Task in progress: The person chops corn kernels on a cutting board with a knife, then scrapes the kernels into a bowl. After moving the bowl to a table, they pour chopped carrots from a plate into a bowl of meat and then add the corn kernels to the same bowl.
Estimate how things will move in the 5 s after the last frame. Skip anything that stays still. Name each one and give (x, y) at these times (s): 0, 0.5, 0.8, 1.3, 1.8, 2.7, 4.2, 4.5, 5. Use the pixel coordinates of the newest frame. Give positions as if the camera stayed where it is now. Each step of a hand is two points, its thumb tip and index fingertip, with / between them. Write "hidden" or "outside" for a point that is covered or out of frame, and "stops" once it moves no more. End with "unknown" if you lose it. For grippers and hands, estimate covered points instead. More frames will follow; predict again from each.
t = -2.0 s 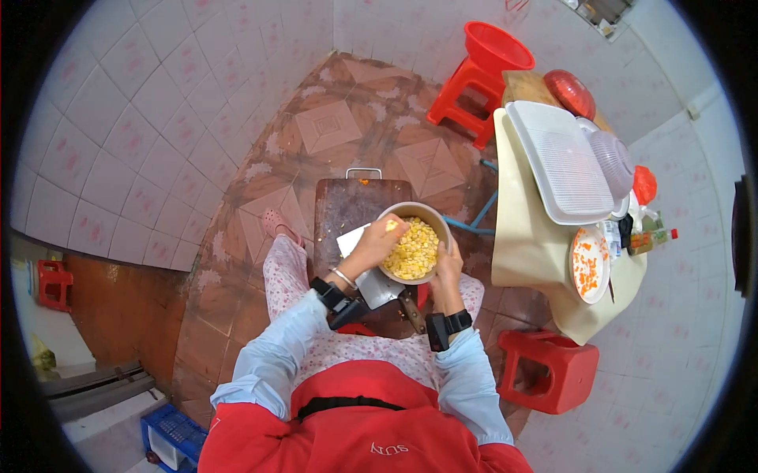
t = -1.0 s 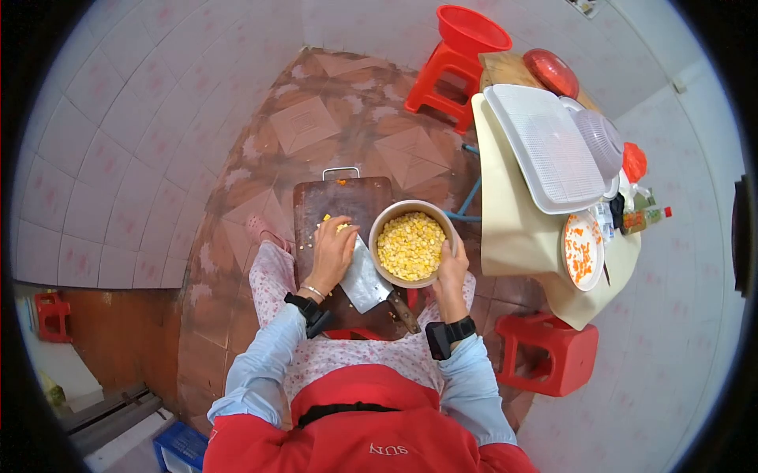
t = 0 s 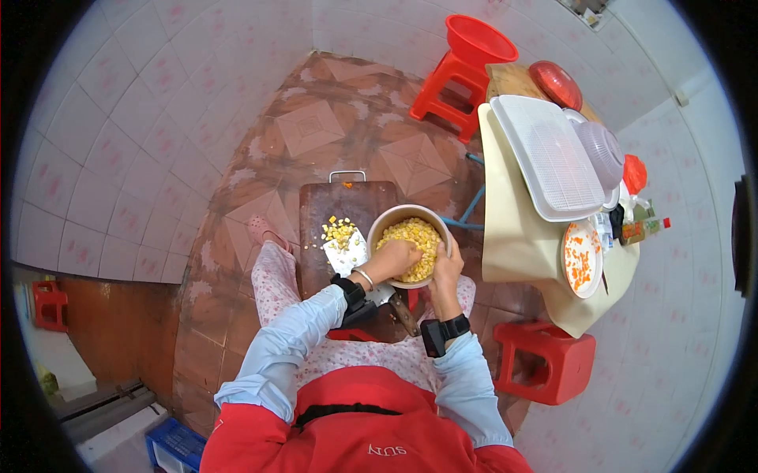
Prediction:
round pot of corn: (410, 245) (422, 252) (423, 251) (418, 249) (410, 248) (426, 261) (628, 298) (630, 279) (627, 267)
left hand: (420, 253)/(408, 257) (356, 207)/(350, 214) (365, 229)/(359, 227) (396, 240)/(396, 234) (426, 280)/(413, 278) (361, 218)/(353, 223) (329, 232)/(337, 235) (319, 236)/(326, 241) (326, 240)/(332, 245)
right hand: (439, 242)/(440, 229) (452, 250)/(452, 239) (453, 251)/(455, 240) (448, 245)/(449, 234) (440, 244)/(444, 230) (456, 259)/(457, 247) (644, 312)/(643, 307) (647, 293)/(645, 289) (653, 306)/(651, 302)

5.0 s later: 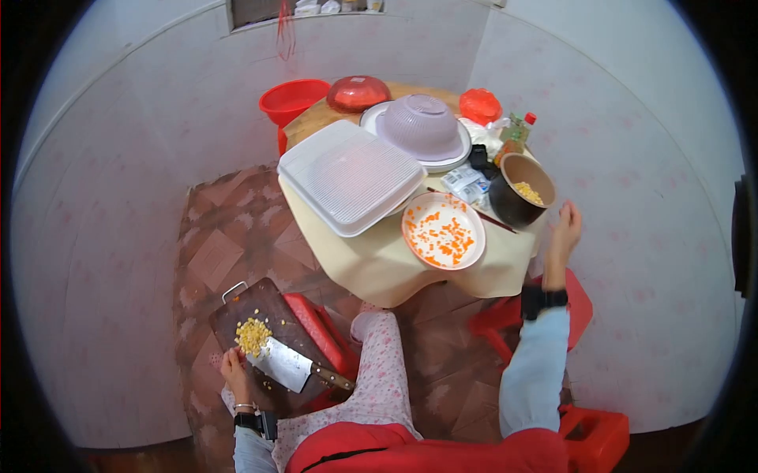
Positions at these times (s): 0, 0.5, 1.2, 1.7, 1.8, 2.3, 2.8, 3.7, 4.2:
cleaver with wooden handle: (288, 365) (283, 364) (284, 364) (274, 365) (278, 365) (286, 350) (270, 321) (268, 330) (268, 330)
bunch of yellow corn kernels: (252, 336) (252, 336) (252, 336) (252, 336) (252, 336) (258, 338) (267, 349) (263, 359) (263, 359)
left hand: (230, 350)/(239, 351) (221, 359)/(231, 358) (235, 378)/(245, 375) (232, 365)/(238, 364) (226, 361)/(232, 360) (245, 328)/(241, 321) (268, 352)/(266, 348) (243, 331)/(242, 322) (244, 328)/(239, 324)
right hand: (567, 205)/(566, 202) (311, 368)/(315, 350) (305, 379)/(312, 368) (310, 386)/(303, 372) (314, 389)/(307, 375) (318, 382)/(318, 368) (298, 343)/(298, 331) (282, 343)/(287, 337) (286, 342)/(291, 336)

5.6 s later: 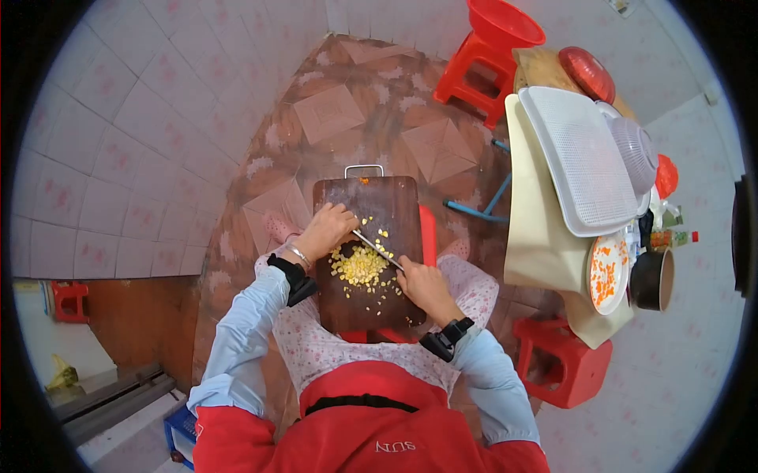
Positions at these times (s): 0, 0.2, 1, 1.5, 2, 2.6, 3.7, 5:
cleaver with wooden handle: (375, 248) (379, 246) (361, 230) (363, 237) (362, 245) (364, 248) (376, 217) (356, 232)
left hand: (353, 232)/(351, 225) (353, 239)/(349, 232) (334, 230)/(325, 226) (335, 237)/(325, 232) (335, 247)/(327, 242) (341, 249)/(332, 243) (313, 217)/(312, 202) (320, 257)/(317, 240)
right hand: (400, 270)/(406, 264) (402, 265)/(410, 260) (380, 236)/(393, 229) (383, 247)/(395, 239) (385, 256)/(395, 249) (387, 256)/(399, 250) (411, 241)/(424, 240) (389, 251)/(403, 249)

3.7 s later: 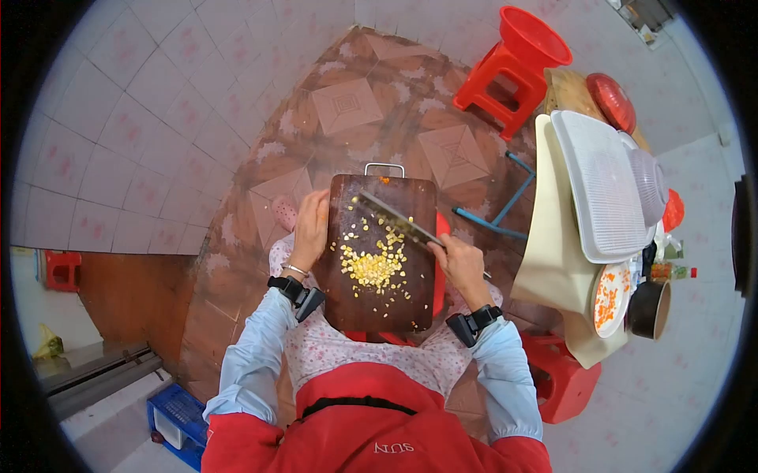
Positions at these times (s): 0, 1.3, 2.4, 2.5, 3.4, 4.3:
cleaver with wooden handle: (397, 220) (375, 233) (381, 225) (376, 234) (370, 250) (378, 252)
left hand: (332, 213)/(331, 197) (335, 254)/(332, 237) (357, 248)/(360, 242) (341, 243)/(344, 236) (342, 250)/(342, 232) (352, 250)/(346, 241)
right hand: (429, 248)/(442, 248) (407, 256)/(420, 255) (412, 252)/(426, 252) (409, 256)/(422, 255) (393, 262)/(404, 258) (402, 262)/(414, 256)

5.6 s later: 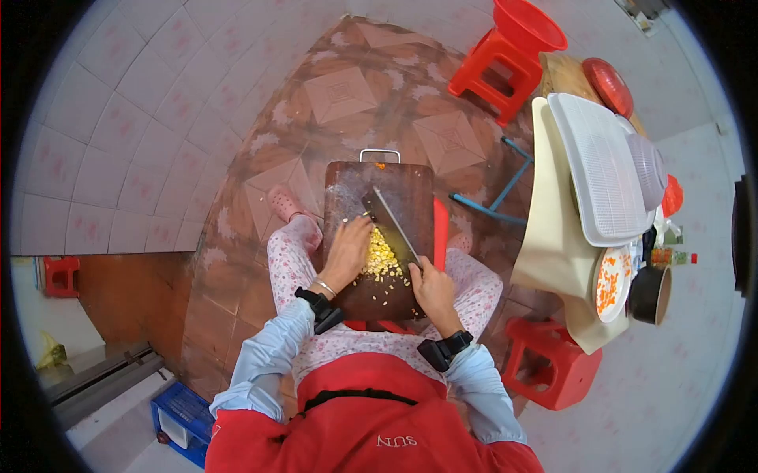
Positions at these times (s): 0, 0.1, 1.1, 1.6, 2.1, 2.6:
cleaver with wooden handle: (394, 231) (391, 231) (379, 251) (383, 247) (383, 246) (377, 252)
left hand: (368, 247)/(373, 227) (357, 236)/(357, 212) (352, 240)/(349, 232) (356, 237)/(353, 228) (355, 238)/(352, 229) (348, 244)/(346, 236)

